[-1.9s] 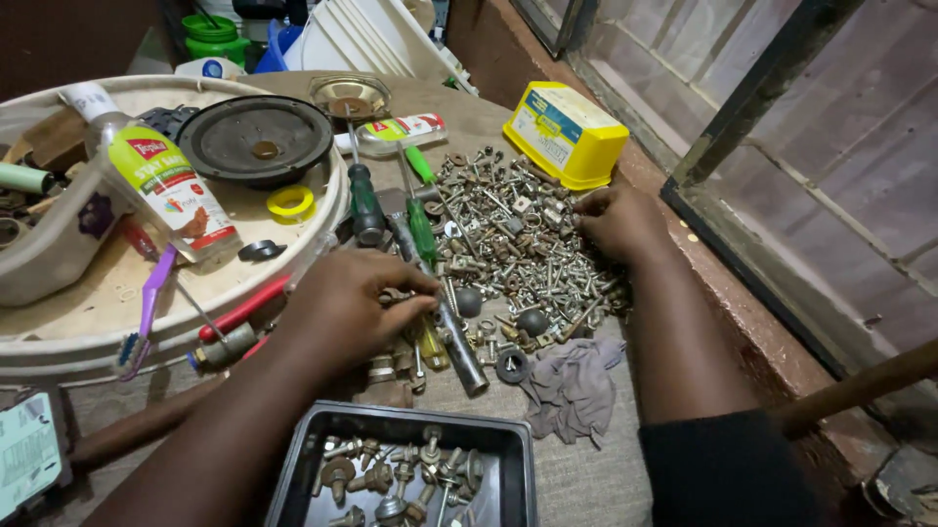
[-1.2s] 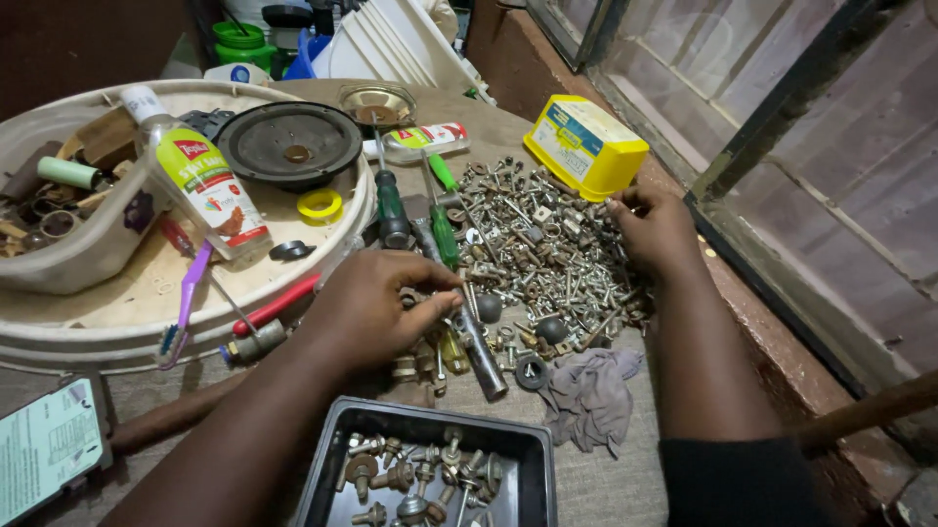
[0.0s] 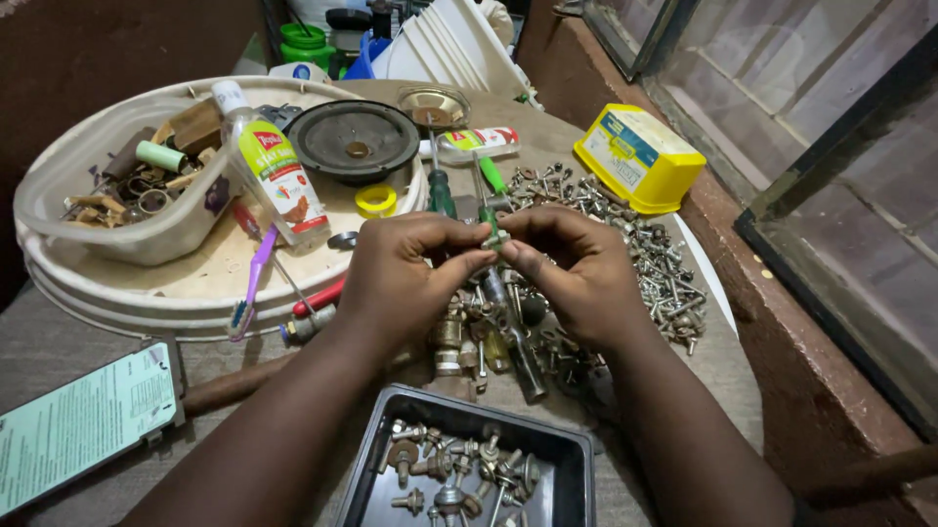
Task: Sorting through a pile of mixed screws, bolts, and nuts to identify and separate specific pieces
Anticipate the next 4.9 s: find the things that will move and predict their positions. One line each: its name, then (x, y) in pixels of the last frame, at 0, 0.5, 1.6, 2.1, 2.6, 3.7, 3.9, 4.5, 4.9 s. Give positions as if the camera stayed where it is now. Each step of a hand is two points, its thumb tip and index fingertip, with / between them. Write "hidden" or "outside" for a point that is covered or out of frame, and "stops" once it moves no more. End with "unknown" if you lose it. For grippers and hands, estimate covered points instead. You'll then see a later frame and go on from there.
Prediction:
short silver bolt: (490, 243) (499, 259) (496, 264) (501, 268) (503, 265) (500, 261) (507, 269) stops
silver hex nut: (503, 239) (511, 256) (508, 260) (512, 272) (513, 260) (539, 261) (541, 266) (545, 280) (518, 268)
left hand: (487, 251)/(493, 226) (494, 265)/(505, 246) (492, 270)/(501, 257) (500, 277)/(507, 262) (506, 270)/(509, 257) (498, 258)/(501, 260) (504, 278)/(507, 257) stops
right hand: (503, 249)/(498, 231) (531, 225)/(526, 266) (509, 272)/(502, 249) (514, 272)/(510, 251) (518, 259)/(511, 265) (536, 275)/(537, 260) (561, 331)/(558, 325) (547, 292)/(543, 290) (529, 264)/(526, 273)

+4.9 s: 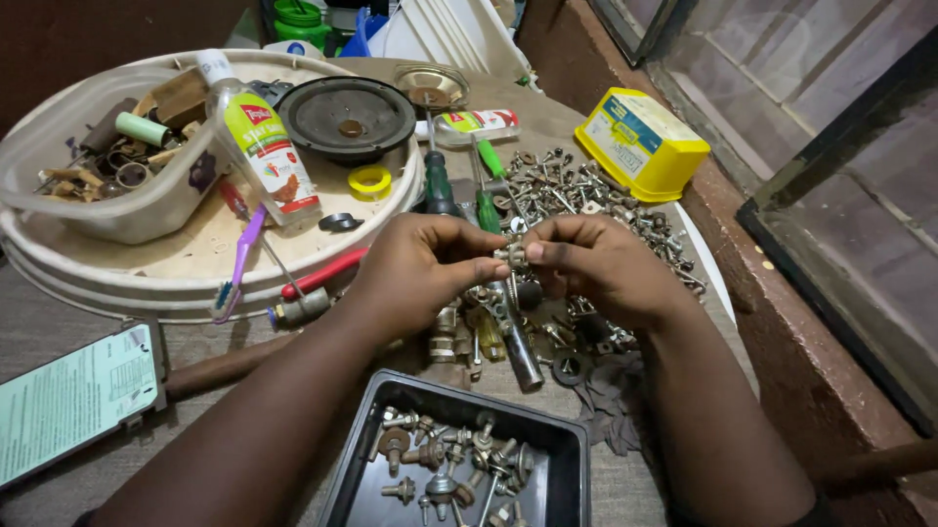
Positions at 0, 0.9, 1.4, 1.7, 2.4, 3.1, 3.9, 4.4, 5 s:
short silver bolt: (503, 255) (502, 243) (506, 238) (506, 231) (509, 246) (487, 269) (501, 246) (505, 234) (512, 239)
silver hex nut: (517, 255) (514, 242) (518, 235) (517, 228) (516, 248) (515, 248) (514, 249) (516, 232) (529, 239)
left hand: (503, 265)/(506, 239) (514, 262)/(517, 223) (501, 244)/(510, 223) (488, 239)/(503, 223) (507, 251)/(502, 232) (485, 273)/(490, 251) (489, 248)/(495, 230) (495, 238)/(501, 225) (496, 241)/(501, 230)
right hand: (529, 251)/(525, 260) (517, 240)/(511, 229) (524, 230)/(517, 224) (529, 226)/(522, 212) (516, 259)/(504, 237) (514, 308)/(515, 305) (518, 256)/(515, 254) (529, 232)/(523, 218) (506, 251)/(508, 228)

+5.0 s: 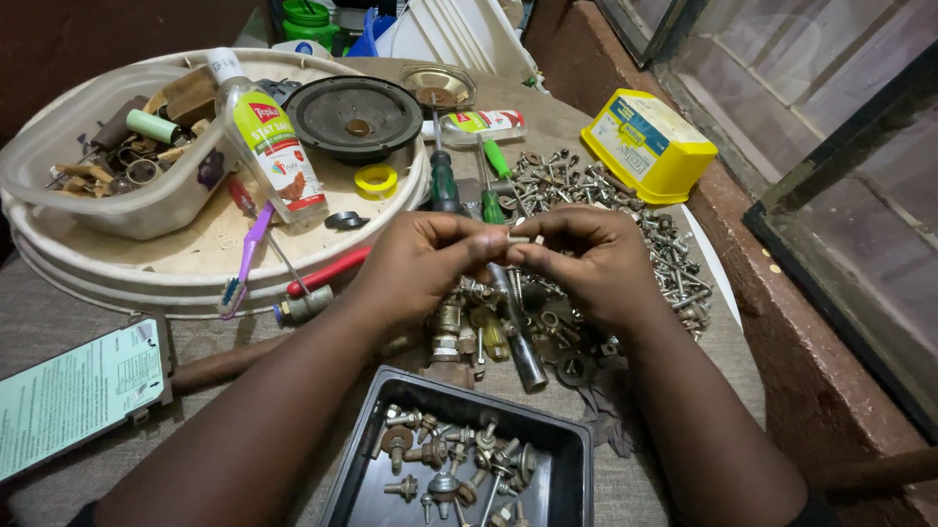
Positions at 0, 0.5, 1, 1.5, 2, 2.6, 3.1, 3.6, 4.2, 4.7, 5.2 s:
silver hex nut: (533, 240) (520, 226) (519, 232) (521, 227) (520, 226) (519, 228) (519, 236) (518, 230) stops
left hand: (500, 242)/(505, 231) (494, 237)/(499, 217) (495, 240)/(497, 223) (490, 234)/(494, 219) (491, 233)/(495, 219) (497, 237)/(499, 225) (495, 239)/(499, 222) stops
right hand: (510, 252)/(512, 229) (511, 242)/(511, 207) (513, 251)/(524, 226) (520, 243)/(524, 213) (520, 239)/(523, 214) (524, 231)/(520, 228) (522, 249)/(520, 229) (526, 225)/(523, 258) (527, 238)/(518, 238) (509, 245)/(521, 212) (539, 216)/(517, 249)

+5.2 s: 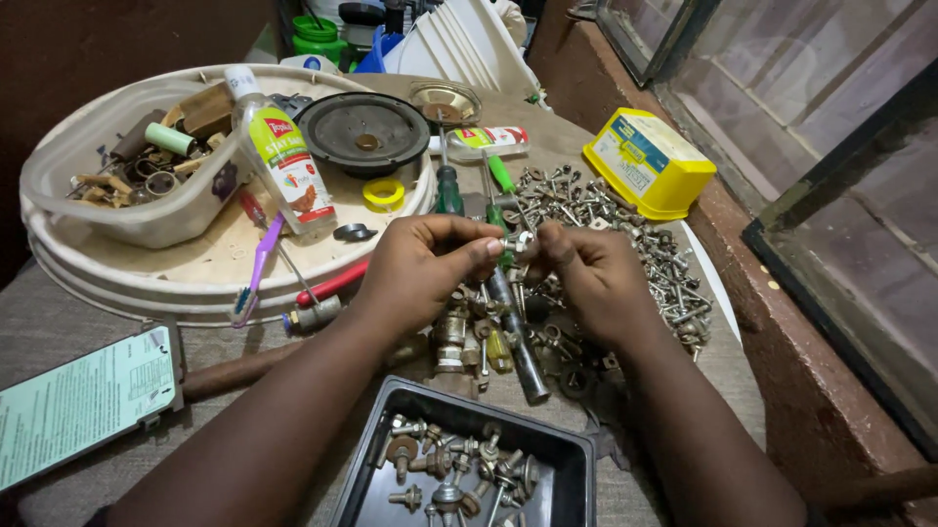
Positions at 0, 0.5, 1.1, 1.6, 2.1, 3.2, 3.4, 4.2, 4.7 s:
short silver bolt: (511, 246) (509, 246) (509, 246) (514, 250) (504, 246) (500, 258) (487, 277) outside outside
silver hex nut: (525, 242) (519, 247) (516, 246) (519, 252) (509, 245) (503, 258) (489, 277) outside outside
left hand: (498, 247)/(501, 233) (500, 245)/(502, 232) (501, 245)/(504, 232) (507, 252)/(508, 237) (496, 246)/(502, 230) (495, 270)/(497, 263) (466, 276)/(466, 254) (471, 276)/(473, 266) (486, 267)/(490, 264)
right hand: (545, 231)/(523, 263) (513, 260)/(513, 239) (524, 249)/(519, 258) (517, 260)/(517, 242) (514, 252)/(510, 237) (509, 261)/(491, 267) (496, 286)/(494, 282) (570, 230)/(559, 211) (572, 242)/(566, 227)

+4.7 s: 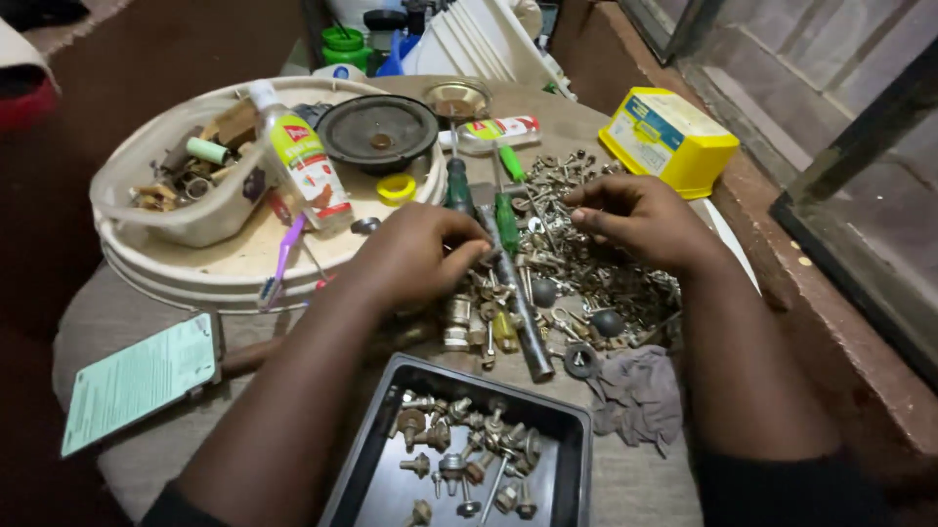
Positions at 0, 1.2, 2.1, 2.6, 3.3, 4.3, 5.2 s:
small metal washer: hidden hidden hidden (528, 223) (513, 220) (606, 208) hidden
left hand: (484, 247)/(490, 245) (503, 260)/(512, 245) (502, 255)/(509, 248) (501, 251)/(508, 236) (514, 224)/(510, 197) (500, 275)/(515, 263) (507, 282)/(519, 268)
right hand: (573, 222)/(568, 207) (586, 211)/(582, 204) (534, 251)/(530, 239) (538, 222)/(534, 214) (521, 227)/(519, 202) (607, 210)/(610, 188) (580, 240)/(570, 227)

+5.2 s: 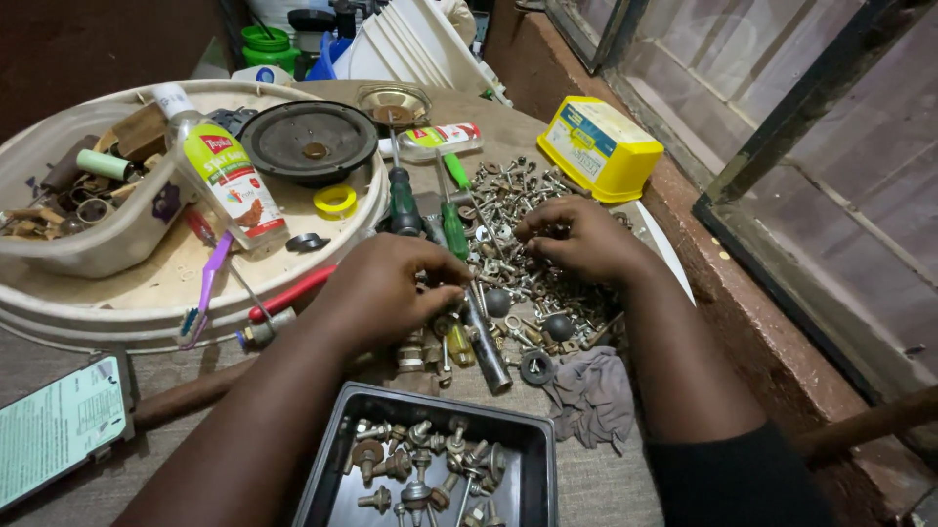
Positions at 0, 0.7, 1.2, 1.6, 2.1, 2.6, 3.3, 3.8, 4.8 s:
right hand: (527, 247)/(517, 235) (559, 220)/(552, 206) (566, 189)/(560, 179) (583, 191)/(581, 184) (573, 219)/(567, 206) (542, 242)/(543, 221) (538, 296)/(536, 270) (594, 233)/(597, 216) (536, 231)/(526, 226)

